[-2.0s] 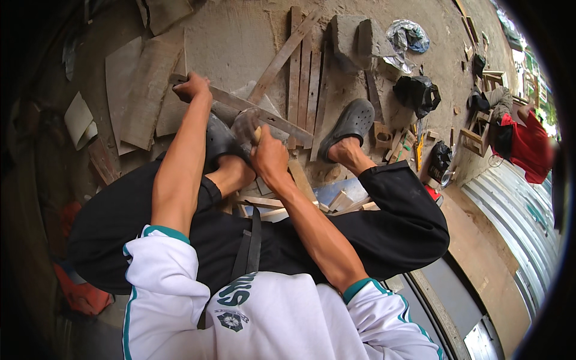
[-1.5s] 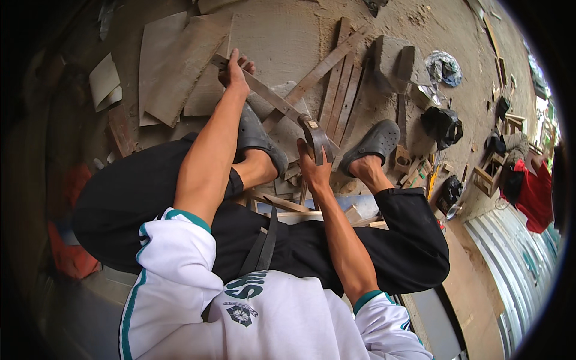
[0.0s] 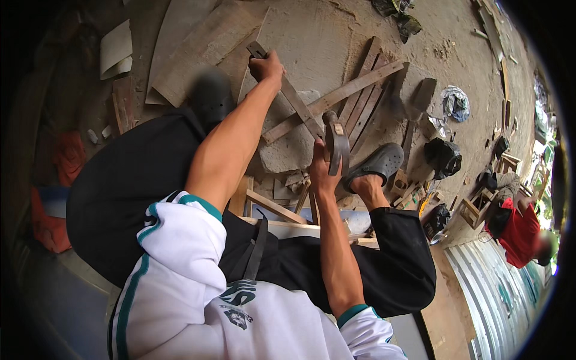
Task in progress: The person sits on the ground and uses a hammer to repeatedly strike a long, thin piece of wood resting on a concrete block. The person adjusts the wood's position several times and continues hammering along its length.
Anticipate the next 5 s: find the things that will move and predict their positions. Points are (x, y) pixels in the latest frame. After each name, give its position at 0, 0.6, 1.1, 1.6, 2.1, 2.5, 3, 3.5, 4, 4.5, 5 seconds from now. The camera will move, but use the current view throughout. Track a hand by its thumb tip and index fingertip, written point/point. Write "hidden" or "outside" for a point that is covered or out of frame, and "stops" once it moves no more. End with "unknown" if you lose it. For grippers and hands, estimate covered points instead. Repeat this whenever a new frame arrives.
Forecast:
claw hammer with wooden handle: (331, 153) (332, 152) (322, 143) (338, 144) (327, 150) (318, 145) (341, 140) (327, 141) (332, 144) (329, 136) (321, 134)
right hand: (318, 141)/(319, 144) (316, 140)/(317, 145) (315, 137)/(316, 144) (324, 137)/(321, 145) (317, 143)/(319, 142) (314, 141)/(315, 144) (326, 134)/(327, 134) (320, 139)/(323, 141) (316, 138)/(317, 139) (316, 138)/(316, 136) (312, 141)/(314, 142)

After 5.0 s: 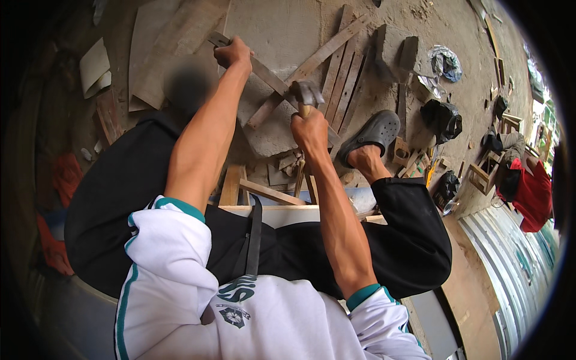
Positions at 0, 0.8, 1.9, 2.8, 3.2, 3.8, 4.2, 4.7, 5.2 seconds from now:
claw hammer with wooden handle: (306, 110) (383, 144) (351, 144) (356, 154) (312, 130) (344, 122) (398, 116) (431, 114) (412, 121)
cross of two joined wooden slats: (284, 90) (265, 95) (330, 94) (384, 88) (298, 79) (236, 38) (262, 47) (365, 41) (366, 48)
flat square concrete block: (272, 121) (272, 121) (272, 121) (272, 121) (272, 121) (272, 121) (272, 121) (276, 103) (285, 65)
left hand: (237, 39)/(237, 45) (219, 38)/(211, 47) (250, 19)/(264, 29) outside/(312, 13) (289, 76)/(284, 84) (232, 34)/(223, 53) (275, 49)/(250, 57) (259, 91)/(232, 100) (272, 89)/(253, 103)
right hand: (298, 118)/(301, 120) (376, 128)/(369, 136) (342, 128)/(349, 106) (376, 121)/(358, 94) (307, 112)/(304, 105) (339, 104)/(337, 109) (382, 108)/(370, 93) (400, 115)/(410, 109) (390, 114)/(397, 111)

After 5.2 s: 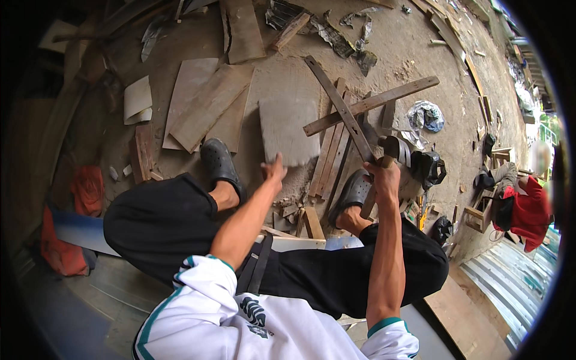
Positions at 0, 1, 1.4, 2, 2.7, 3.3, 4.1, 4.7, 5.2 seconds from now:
claw hammer with wooden handle: (384, 166) (386, 86) (440, 97) (358, 49) (328, 19) (347, 21) (312, 144) (271, 155) (275, 162)
cross of two joined wooden slats: (347, 114) (365, 33) (391, 44) (314, 18) outside outside (321, 76) (286, 102) (282, 107)
flat square concrete block: (290, 130) (323, 58) (322, 57) (317, 59) stops
short thick reddish wood block: (291, 31) (291, 31) (291, 31) (291, 31) (291, 31) (291, 31) (276, 35) (270, 110) (262, 96)
long brown plywood board: (209, 106) (209, 106) (213, 104) (220, 101) (207, 96) (198, 77) stops
left hand: (279, 150)/(264, 161) (293, 68)/(295, 53) (299, 85)/(307, 70) (260, 130)/(263, 98) (235, 120)/(245, 99) (264, 67)/(261, 56) (266, 50)/(272, 34) (249, 121)/(259, 104) (261, 110)/(267, 94)
right hand: (366, 163)/(372, 160) (369, 77)/(378, 82) (415, 87)/(420, 92) (338, 46)/(345, 47) (311, 13)/(316, 14) (328, 12)/(333, 15) (301, 127)/(309, 136) (263, 143)/(268, 150) (265, 152)/(271, 156)

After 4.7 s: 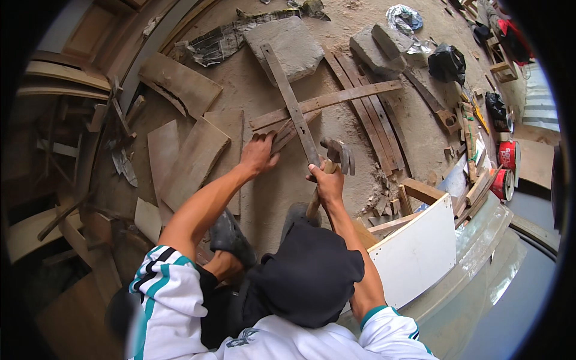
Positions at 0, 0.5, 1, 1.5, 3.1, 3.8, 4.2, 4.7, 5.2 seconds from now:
claw hammer with wooden handle: (328, 171) (334, 174) (369, 165) (317, 136) (305, 146) (305, 138) (352, 143) (359, 161) (355, 198)
cross of two joined wooden slats: (295, 111) (295, 118) (307, 123) (302, 121) (305, 123) (302, 121) (306, 119) (331, 119) (335, 151)
short thick reddish wood block: (290, 131) (274, 125) (274, 125) (274, 125) (274, 125) (274, 125) (274, 125) (265, 128) (257, 120)
left hand: (276, 157)/(272, 134) (278, 138)/(270, 119) (293, 140)/(286, 128) (291, 131)/(280, 131) (284, 121)/(275, 132) (283, 119)/(274, 131) (286, 115)/(279, 125) (298, 107)/(296, 120) (280, 133)/(271, 117)
right hand: (310, 166)/(320, 169) (318, 172)/(325, 171) (347, 164)/(360, 164) (307, 127)/(314, 130) (295, 141)/(298, 151) (296, 141)/(299, 149) (337, 140)/(347, 152) (340, 169)/(355, 168) (340, 199)/(352, 201)

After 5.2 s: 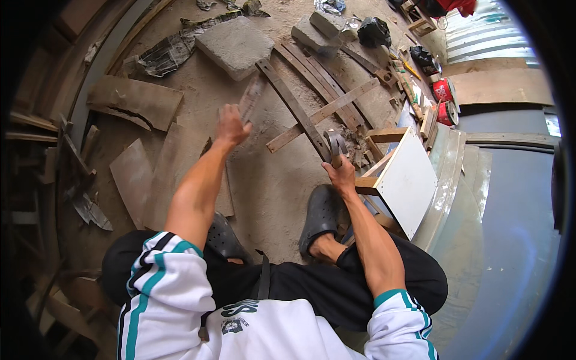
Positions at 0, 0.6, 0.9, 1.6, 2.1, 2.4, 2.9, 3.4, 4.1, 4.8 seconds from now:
claw hammer with wooden handle: (337, 158) (308, 176) (313, 161) (303, 127) (306, 135) (307, 136) (290, 137) (299, 128) (267, 137) (265, 134)
cross of two joined wooden slats: (306, 124) (267, 169) (271, 154) (265, 122) (266, 130) (268, 131) (255, 128) (252, 129) stops
short thick reddish wood block: (248, 101) (169, 113) (174, 109) (147, 95) stops
long brown plywood board: (176, 173) (176, 173) (176, 173) (174, 186) (167, 172) (157, 154) (146, 145) stops
left hand: (249, 124)/(237, 112) (177, 134)/(158, 130) (181, 131)/(162, 125) (219, 169)/(219, 149) (203, 163)/(205, 143) (188, 155)/(193, 135) (189, 137)/(179, 129) (248, 151)/(238, 141) (238, 116)/(230, 114) (237, 117)/(230, 116)
right hand: (324, 163)/(335, 162) (310, 180)/(306, 172) (312, 167)/(311, 160) (304, 134)/(303, 127) (302, 143)/(305, 135) (306, 143)/(308, 136) (290, 149)/(295, 140) (288, 133)/(299, 134) (263, 145)/(271, 144) (263, 142)/(269, 141)

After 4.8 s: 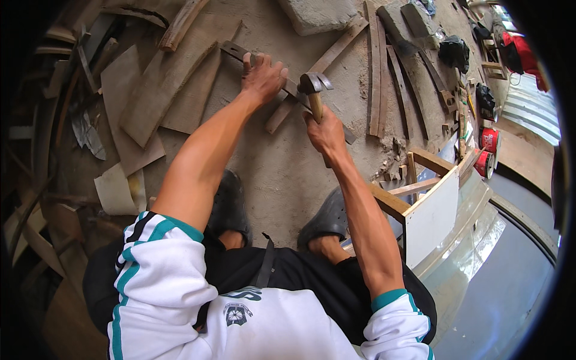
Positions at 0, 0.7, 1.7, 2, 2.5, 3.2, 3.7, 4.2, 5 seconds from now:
claw hammer with wooden handle: (316, 106) (364, 101) (379, 111) stops
black plastic bag: (454, 53) (454, 53) (454, 53) (459, 55) (449, 57) (445, 57) (448, 68) (452, 57) (452, 57)
left hand: (286, 73)/(278, 69) (304, 92)/(293, 76) (345, 66)/(350, 45) (345, 69)/(349, 49) (341, 71)/(345, 49) (340, 73)/(344, 51) (343, 76)/(347, 55) (342, 72)/(347, 51) (348, 52)/(337, 52)
right hand: (308, 113)/(314, 114) (355, 110)/(366, 107) (415, 77)/(415, 81) (444, 59)/(458, 58) (430, 61)/(430, 61) (445, 65)/(447, 64) (443, 69)/(443, 69) (456, 68)/(454, 68) (381, 68)/(379, 65)

